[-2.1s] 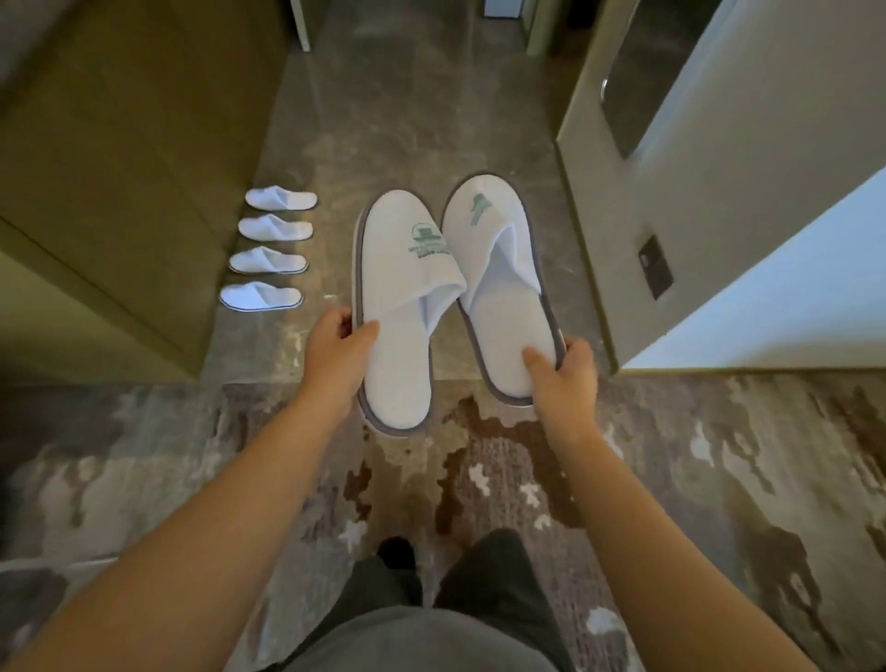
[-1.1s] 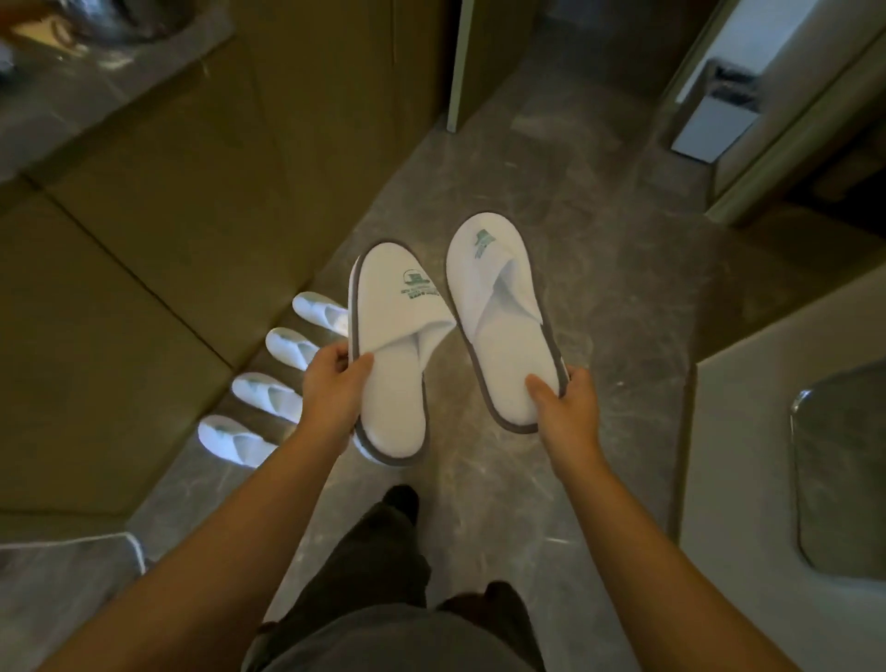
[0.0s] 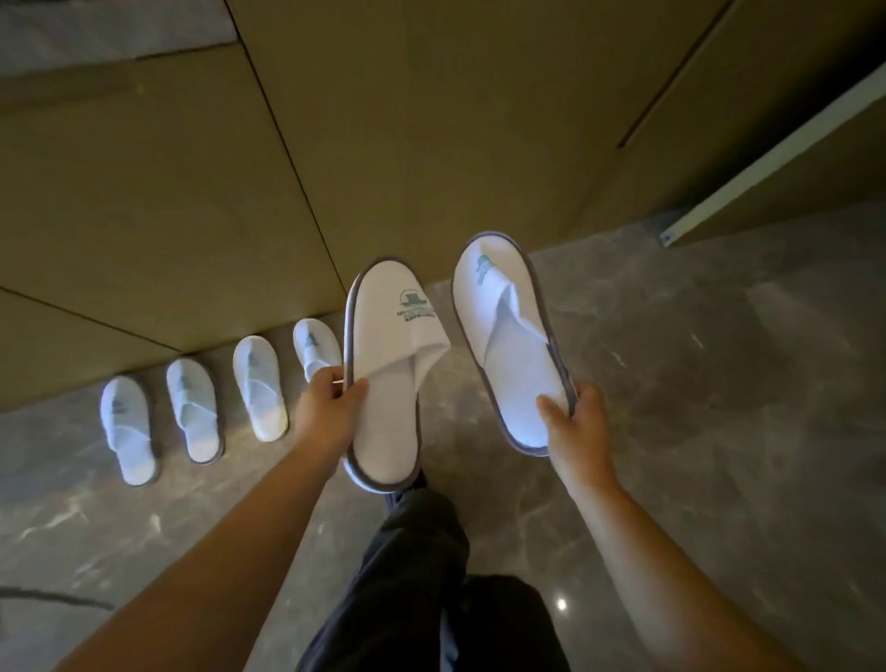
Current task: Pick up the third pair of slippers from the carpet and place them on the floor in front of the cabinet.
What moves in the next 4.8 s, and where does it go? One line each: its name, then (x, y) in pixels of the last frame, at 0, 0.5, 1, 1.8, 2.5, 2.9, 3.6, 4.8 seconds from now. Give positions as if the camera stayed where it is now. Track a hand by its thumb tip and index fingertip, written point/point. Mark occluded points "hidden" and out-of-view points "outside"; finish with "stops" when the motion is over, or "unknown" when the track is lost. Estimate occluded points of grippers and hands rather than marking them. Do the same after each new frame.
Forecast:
white slipper with gray trim: (389, 374) (415, 351) (425, 341) (394, 346) (382, 347) stops
white slipper with gray trim: (509, 342) (482, 328) (480, 324) (479, 325) (479, 325) (479, 325) (479, 325) (471, 324)
left hand: (362, 373)/(360, 379) (400, 352)/(398, 353) (415, 347)/(412, 344) (379, 370)/(366, 358) (354, 397)/(332, 378) (353, 397)/(333, 377) (353, 398)/(333, 378) (409, 393)/(399, 363)
right hand: (540, 391)/(560, 382) (499, 352)/(507, 349) (489, 350)/(497, 350) (407, 355)/(410, 344) (373, 391)/(391, 356) (378, 390)/(392, 354) (376, 391)/(392, 354) (463, 360)/(487, 337)

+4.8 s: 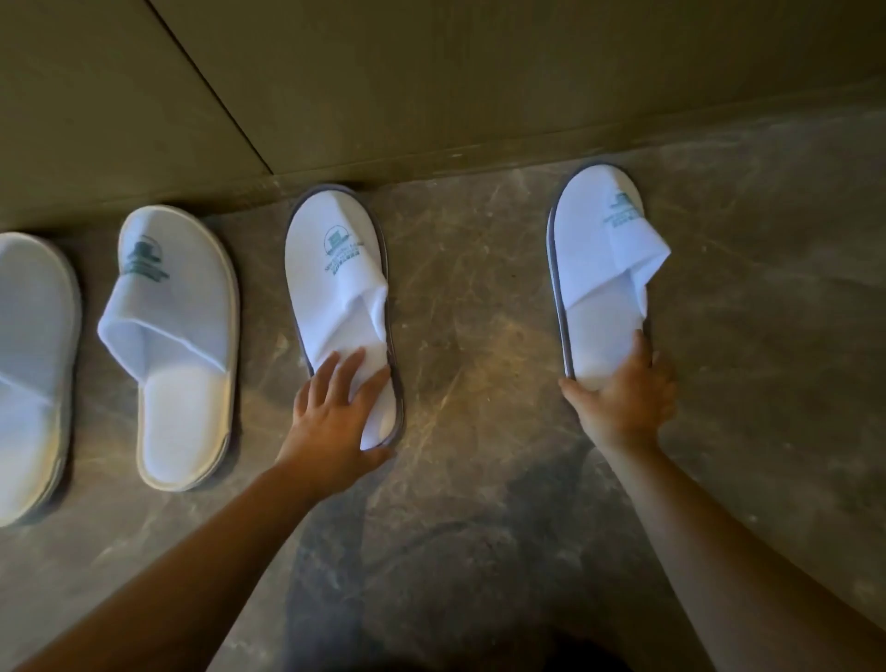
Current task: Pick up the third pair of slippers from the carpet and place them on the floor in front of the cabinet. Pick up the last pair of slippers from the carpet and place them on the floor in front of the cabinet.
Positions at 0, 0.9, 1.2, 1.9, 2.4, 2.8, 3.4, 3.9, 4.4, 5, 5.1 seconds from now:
white slipper with gray trim: (605, 277) (622, 262) (722, 181) (722, 181) hidden hidden hidden hidden hidden hidden hidden
left hand: (398, 446)/(383, 359) (397, 450)/(382, 359) (366, 483)/(344, 387) unknown
right hand: (558, 377)/(635, 323) (590, 368)/(650, 315) (600, 374)/(623, 337) unknown

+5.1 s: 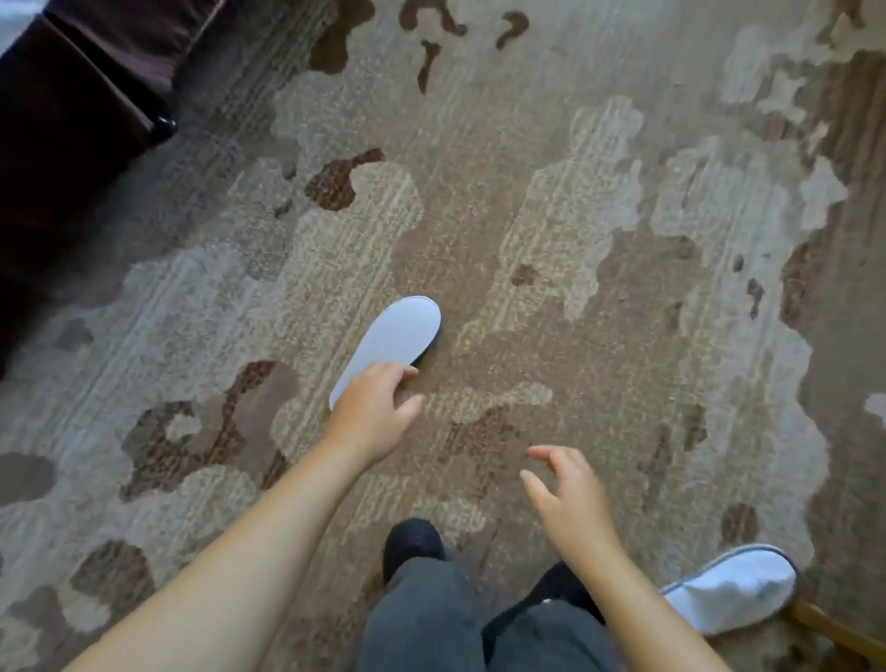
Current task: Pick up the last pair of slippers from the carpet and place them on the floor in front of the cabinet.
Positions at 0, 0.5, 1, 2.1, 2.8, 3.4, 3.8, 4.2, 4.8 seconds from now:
white slipper with gray trim: (389, 348) (389, 348) (498, 362) (716, 512) outside hidden hidden hidden hidden
white slipper with gray trim: (727, 592) (727, 592) (727, 592) (717, 607) outside hidden hidden hidden hidden
left hand: (418, 391)/(413, 366) (391, 387)/(359, 348) (497, 396)/(474, 359) (691, 533)/(685, 483) outside/(837, 403) unknown
right hand: (521, 466)/(523, 442) (482, 411)/(496, 384) (532, 416)/(554, 398) (731, 589)/(741, 608) outside unknown

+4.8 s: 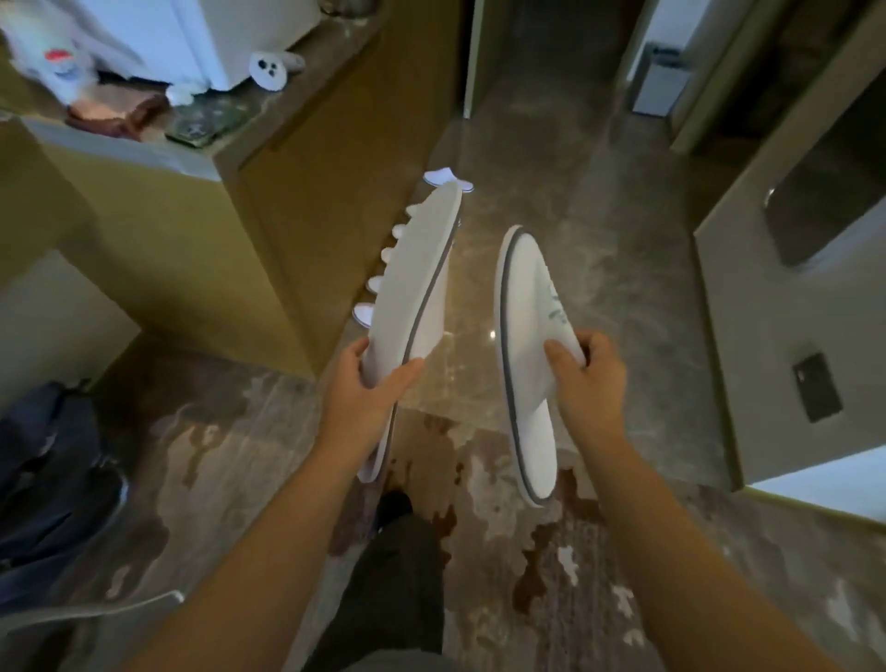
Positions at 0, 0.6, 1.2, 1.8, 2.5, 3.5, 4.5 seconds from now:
white slipper with gray trim: (411, 316) (505, 112) (509, 40) (484, 7) (464, 81) (456, 148) (447, 194)
white slipper with gray trim: (533, 363) (575, 160) (567, 54) (529, 13) (497, 86) (482, 170) (482, 170)
left hand: (414, 354)/(378, 334) (502, 115)/(484, 112) (513, 31)/(496, 39) outside/(476, 7) (473, 70)/(462, 80) (464, 143)/(462, 146) (447, 190)/(443, 195)
right hand: (552, 338)/(559, 340) (589, 129)/(592, 128) (573, 25)/(576, 24) outside (495, 64)/(497, 64) (466, 147)/(465, 148) (453, 186)/(449, 183)

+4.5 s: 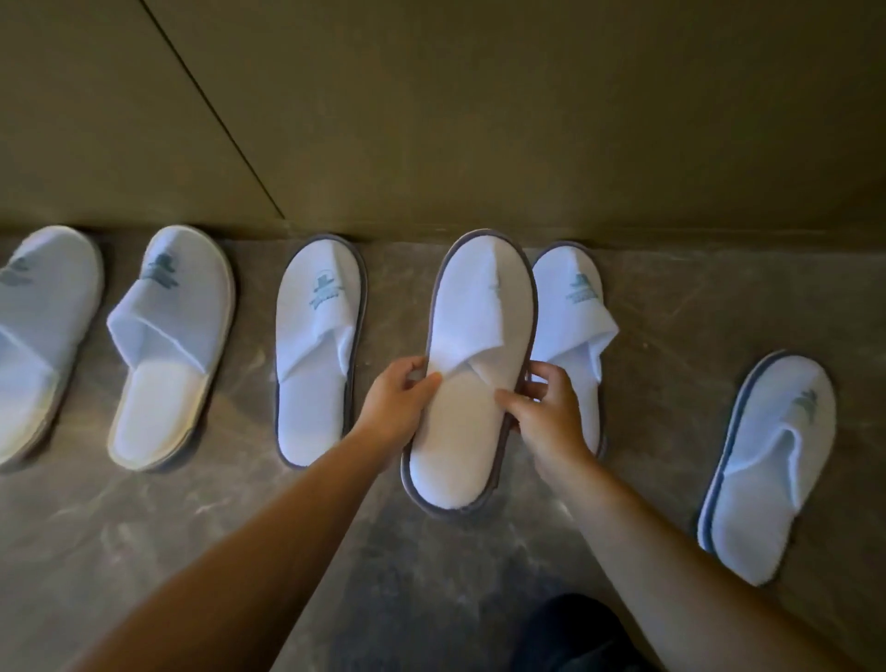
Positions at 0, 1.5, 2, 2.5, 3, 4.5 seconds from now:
white slipper with gray trim: (572, 333) (572, 333) (572, 333) (572, 333) (564, 346) (596, 346)
white slipper with gray trim: (471, 371) (461, 342) stops
left hand: (436, 366)/(432, 355) (358, 436)/(309, 369) (362, 434)/(307, 366) (509, 444)/(496, 371) (495, 458)/(497, 383) (608, 474)/(614, 394)
right hand: (490, 386)/(511, 362) (420, 443)/(483, 382) (423, 439)/(482, 380) (587, 440)/(637, 405) (520, 429)/(588, 389) (682, 505)/(771, 487)

